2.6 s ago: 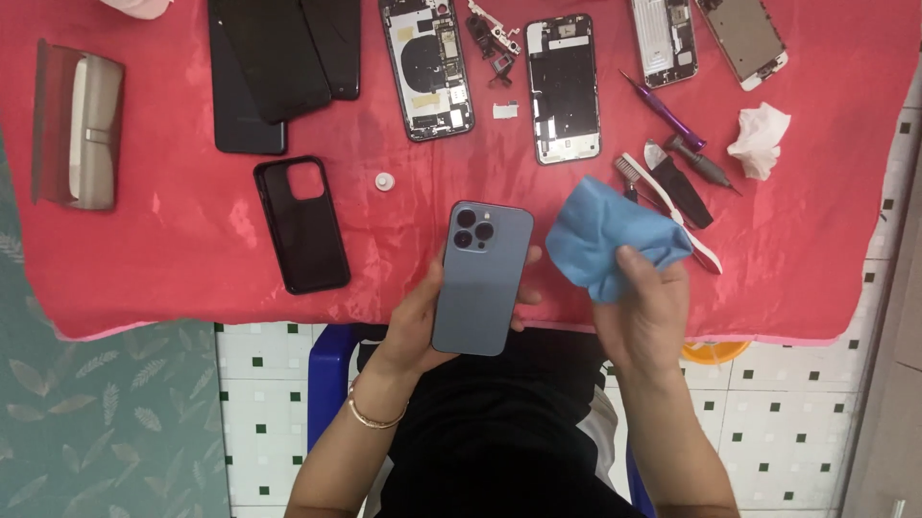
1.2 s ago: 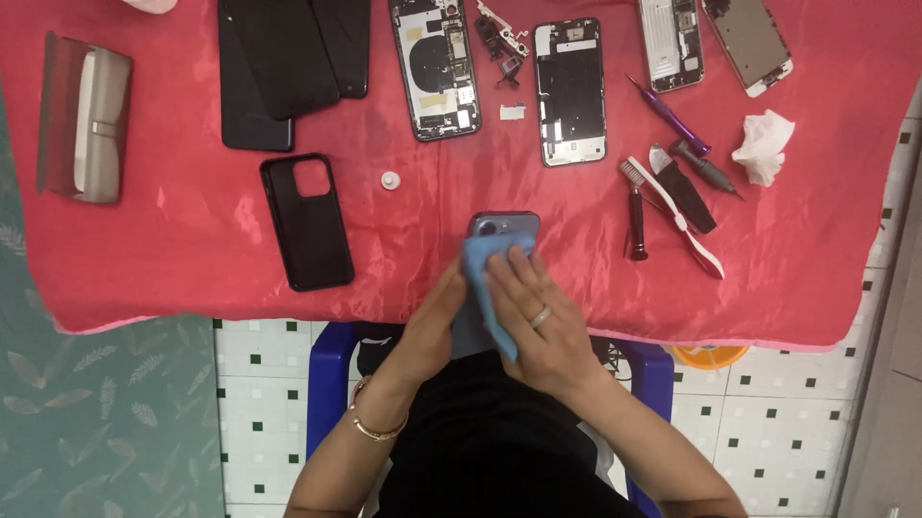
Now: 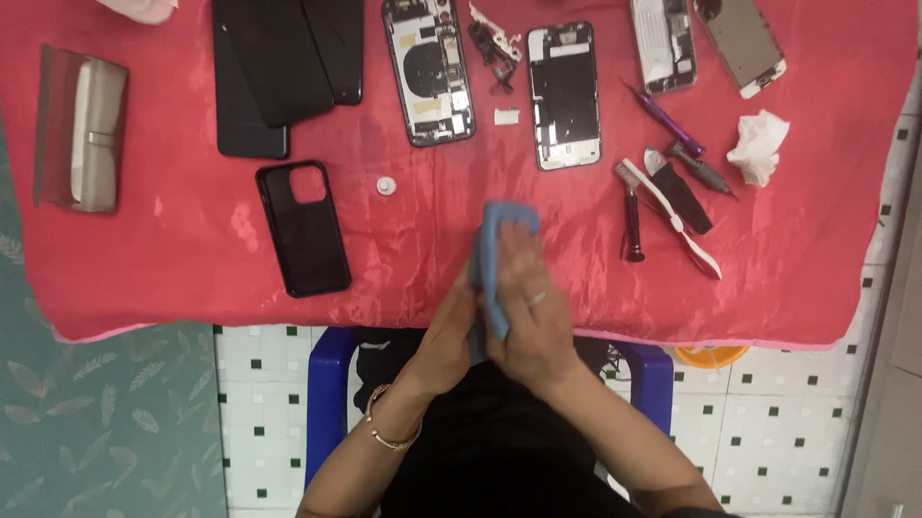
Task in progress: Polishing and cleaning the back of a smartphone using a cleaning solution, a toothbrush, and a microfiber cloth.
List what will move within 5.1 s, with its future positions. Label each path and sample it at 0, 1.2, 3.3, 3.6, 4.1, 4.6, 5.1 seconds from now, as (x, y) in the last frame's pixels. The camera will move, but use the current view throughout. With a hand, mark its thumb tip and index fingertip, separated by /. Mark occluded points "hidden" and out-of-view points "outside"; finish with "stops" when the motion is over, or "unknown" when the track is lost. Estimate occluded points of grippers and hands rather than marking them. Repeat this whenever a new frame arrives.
blue smartphone: (487, 288) (485, 287) (494, 306) (505, 322) (512, 319) (507, 322) (504, 323)
blue microfiber cloth: (503, 259) (483, 265) (656, 259) (627, 258) (636, 262) (535, 276) (510, 280)
left hand: (466, 285)/(488, 236) (454, 290)/(477, 252) (430, 282)/(536, 269) (441, 290)/(557, 290) (457, 289)/(560, 286) (463, 302)/(505, 265) (476, 302)/(511, 272)
right hand: (478, 295)/(488, 247) (483, 306)/(469, 260) (704, 270)/(680, 222) (669, 268)/(627, 221) (641, 300)/(643, 322) (552, 280)/(561, 249) (528, 335)/(500, 284)

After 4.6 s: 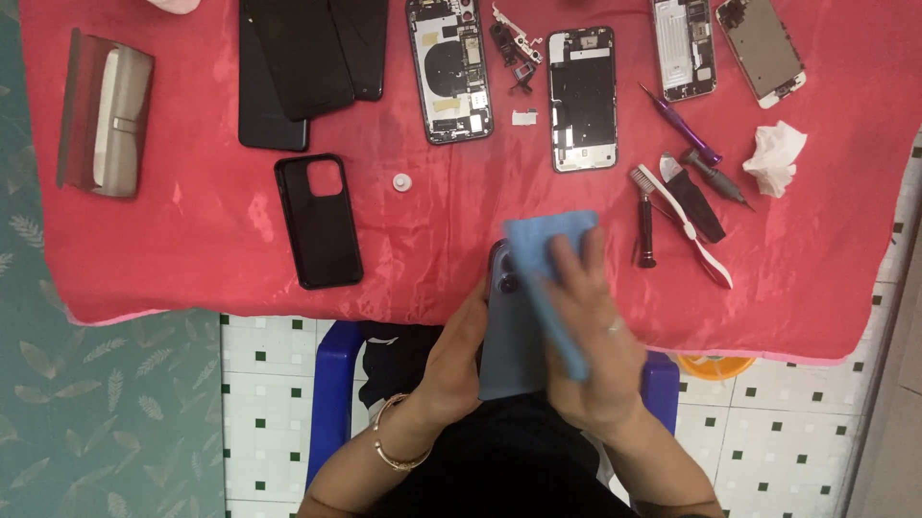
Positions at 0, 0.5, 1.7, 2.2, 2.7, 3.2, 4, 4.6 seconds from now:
blue smartphone: (519, 319) (515, 321) (509, 322) (512, 300) (522, 292) (507, 310) (514, 317) (513, 319)
blue microfiber cloth: (547, 276) (525, 278) (529, 279) (625, 220) (573, 271) (513, 291) (523, 311) (521, 319)
left hand: (476, 298)/(518, 264) (488, 299)/(524, 271) (489, 292)/(536, 268) (487, 309)/(522, 253) (510, 326)/(530, 246) (497, 298)/(502, 249) (517, 278)/(506, 321) (522, 284)/(496, 324)
right hand: (564, 280)/(575, 250) (541, 333)/(514, 281) (557, 335)/(521, 287) (663, 220)/(652, 222) (584, 271)/(563, 246) (475, 377)/(500, 285) (542, 308)/(537, 284) (544, 308)/(535, 316)

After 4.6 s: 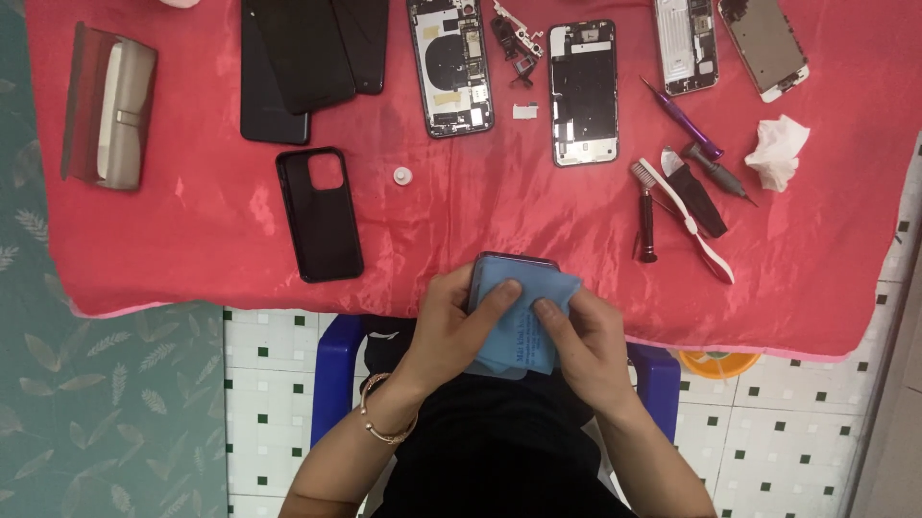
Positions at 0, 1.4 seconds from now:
blue smartphone: (510, 314) (506, 276)
blue microfiber cloth: (519, 314) (475, 247)
left hand: (519, 278)/(493, 318) (443, 272)/(489, 254)
right hand: (542, 303)/(533, 311) (493, 311)/(533, 242)

